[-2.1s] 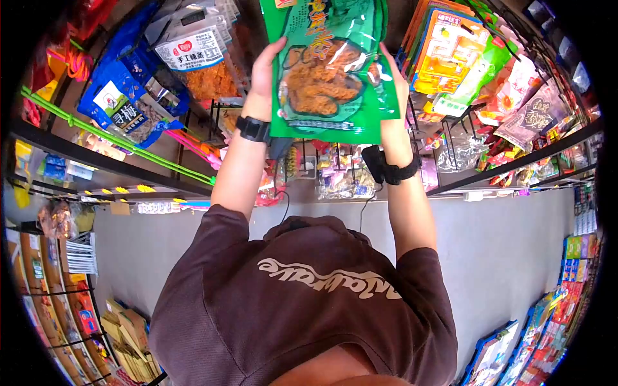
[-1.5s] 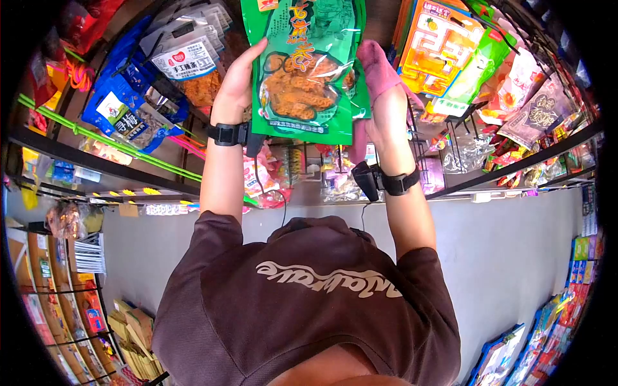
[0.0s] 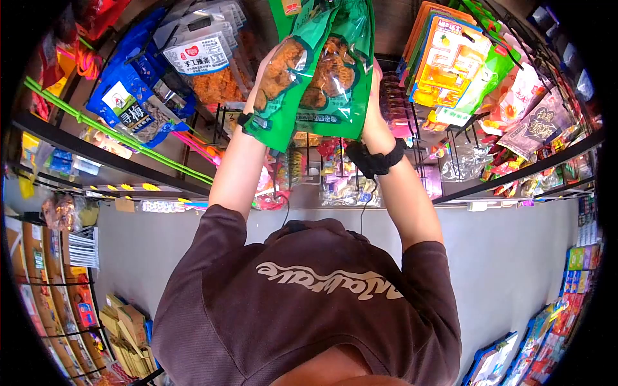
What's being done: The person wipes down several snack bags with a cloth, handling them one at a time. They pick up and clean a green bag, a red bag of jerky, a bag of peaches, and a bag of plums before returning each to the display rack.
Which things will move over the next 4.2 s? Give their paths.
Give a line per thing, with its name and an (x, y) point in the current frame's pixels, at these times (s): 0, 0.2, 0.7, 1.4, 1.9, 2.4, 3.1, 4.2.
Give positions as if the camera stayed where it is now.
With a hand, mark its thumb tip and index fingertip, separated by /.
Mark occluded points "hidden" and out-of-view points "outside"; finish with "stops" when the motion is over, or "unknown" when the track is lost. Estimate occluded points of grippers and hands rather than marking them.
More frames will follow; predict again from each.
pink cleaning cloth: (378, 69) (382, 67) (392, 59) hidden hidden (405, 107) (370, 91) (348, 41)
green chicken snack bags: (311, 69) (315, 70) (322, 74) (331, 79) (337, 79) (332, 62) (330, 40) (300, 29)
left hand: (283, 41)/(296, 33) (284, 40)/(299, 36) (281, 36)/(305, 32) (291, 42)/(321, 37) (282, 48)/(309, 41) (299, 44)/(295, 32) (322, 35)/(269, 10) outside
right hand: (341, 58)/(337, 45) (336, 71)/(337, 45) (383, 64)/(353, 46) (351, 86)/(374, 49) (365, 90)/(374, 58) (405, 101)/(404, 89) (376, 67)/(371, 52) outside

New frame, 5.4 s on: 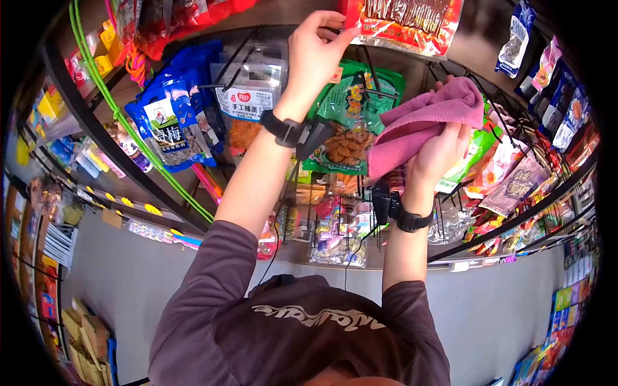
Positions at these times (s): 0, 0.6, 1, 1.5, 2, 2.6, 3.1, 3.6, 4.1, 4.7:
pink cleaning cloth: (425, 121) (467, 90) (418, 34) (433, 45) (439, 62) (478, 53) (427, 17) (431, 33) (434, 18) (447, 24)
red jerky strip bags: (402, 17) (400, 3) outside outside outside outside (428, 0) (425, 1) outside outside
left hand: (351, 30)/(342, 19) (353, 15)/(349, 3) (383, 13)/outside (389, 5)/outside (399, 14)/(404, 2) (396, 13)/outside outside outside (406, 8)/outside outside
right hand: (460, 103)/(462, 85) (486, 69)/(479, 53) (422, 17)/(419, 9) (432, 17)/(441, 3) (467, 27)/(457, 34) (492, 33)/(500, 22) (402, 22)/outside (419, 42)/(425, 14) outside outside

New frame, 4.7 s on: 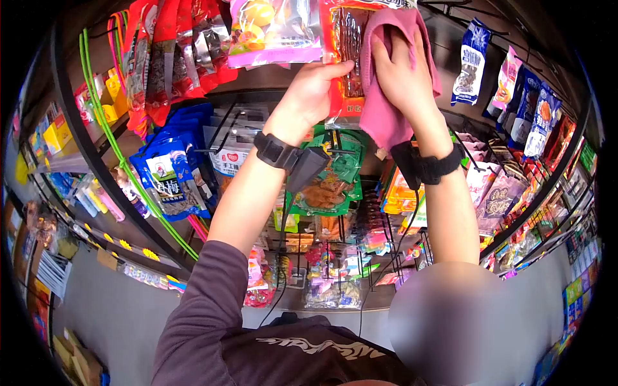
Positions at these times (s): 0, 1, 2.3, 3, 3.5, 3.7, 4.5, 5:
pink cleaning cloth: (394, 77) (383, 79) (414, 106) (420, 102) (366, 163) (352, 154) (363, 162) (424, 96)
red jerky strip bags: (365, 50) (362, 39) (362, 52) (368, 60) (368, 62) (374, 59) (378, 63) (374, 58)
left hand: (350, 59)/(358, 46) (334, 59)/(345, 57) (319, 59)/(318, 44) (319, 58)/(327, 48) (327, 58)/(342, 55) (326, 51)/(343, 50) (325, 54)/(338, 47) (317, 51)/(326, 43)
right hand: (371, 45)/(377, 29) (383, 46)/(379, 29) (444, 46)/(437, 36) (433, 50)/(429, 45) (351, 75)/(350, 50) (371, 60)/(349, 50) (390, 48)/(389, 39) (443, 36)/(435, 27)

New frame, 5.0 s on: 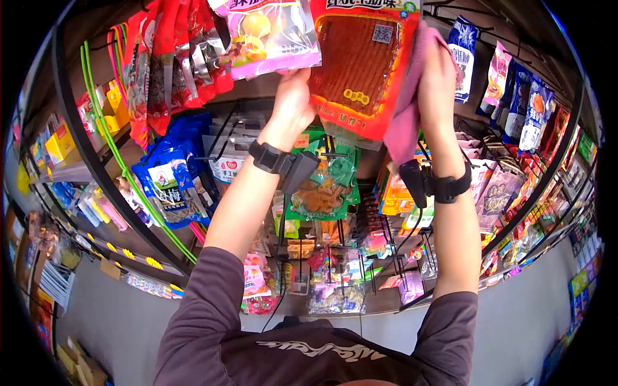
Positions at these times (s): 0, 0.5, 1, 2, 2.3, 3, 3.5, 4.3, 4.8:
pink cleaning cloth: (411, 96) (411, 74) (422, 56) (436, 54) (430, 45) (423, 37) (417, 33) (354, 96) (351, 117)
red jerky strip bags: (361, 63) (362, 52) (366, 47) (376, 66) (369, 55) (367, 56) (362, 53) (352, 39) (361, 45)
left hand: (308, 60)/(317, 51) (316, 61)/(320, 54) (310, 56)/(323, 47) (321, 57)/(329, 44) (302, 48)/(331, 46) (296, 49)/(331, 47) (330, 63)/(333, 48) (345, 89)/(341, 57) (334, 82)/(316, 47)
right hand: (425, 36)/(419, 28) (407, 33)/(407, 37) (424, 25)/(424, 28) (432, 48)/(429, 45) (431, 31)/(429, 29) (422, 31)/(420, 31) (410, 33)/(418, 33) (357, 62)/(356, 57) (357, 65)/(359, 54)

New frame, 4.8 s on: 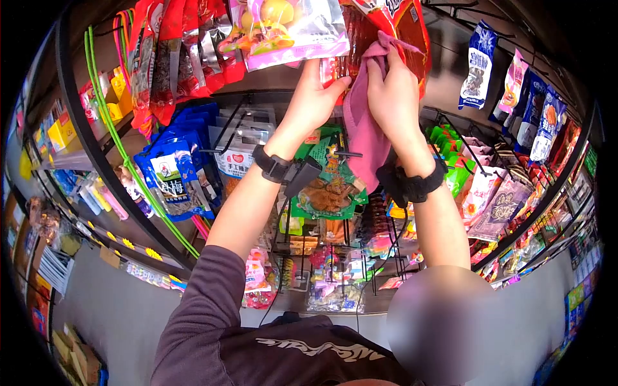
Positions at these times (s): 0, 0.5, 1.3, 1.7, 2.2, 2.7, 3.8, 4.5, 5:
pink cleaning cloth: (367, 116) (356, 121) (378, 122) (376, 113) (373, 113) (377, 118) (383, 139) (389, 167) (376, 172)
red jerky strip bags: (381, 41) (390, 49) (376, 52) (377, 50) (387, 52) (388, 51) (387, 64) (394, 72) (395, 76)
left hand: (351, 78)/(334, 40) (333, 61)/(338, 44) (341, 58)/(351, 49) (335, 58)/(328, 40) (352, 66)/(344, 38) (362, 65)/(351, 49) (335, 52)/(348, 45) (356, 94)/(358, 79) (371, 94)/(372, 75)
right hand: (377, 61)/(379, 50) (343, 69)/(338, 38) (348, 75)/(364, 43) (382, 74)/(385, 44) (359, 83)/(360, 59) (382, 84)/(382, 48) (392, 84)/(398, 72) (385, 104)/(391, 87) (365, 111)/(368, 99)

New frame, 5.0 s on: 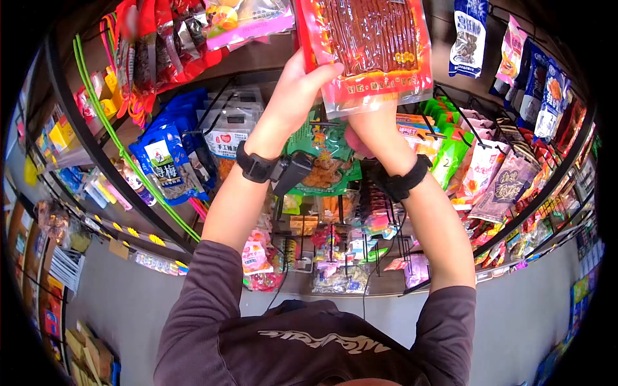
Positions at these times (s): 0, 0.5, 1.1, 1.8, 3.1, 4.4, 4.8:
pink cleaning cloth: (357, 142) (354, 144) (371, 128) (438, 75) (338, 26) (212, 32) (199, 39)
red jerky strip bags: (365, 39) (371, 36) (365, 36) (369, 29) outside outside outside
pink peach snack bag: (249, 19) (249, 19) (249, 19) (249, 19) (249, 19) (202, 16) outside
left hand: (338, 59)/(342, 42) (344, 52)/(350, 50) (312, 41)/(332, 43) (318, 48)/(318, 36) (309, 42)/(312, 25) (234, 35)/(227, 11) (223, 40)/(224, 16)
right hand: (340, 80)/(343, 67) (346, 81)/(347, 74) (398, 73)/(400, 59) (452, 49)/(458, 38) (322, 16)/outside (205, 23)/outside (198, 15)/outside

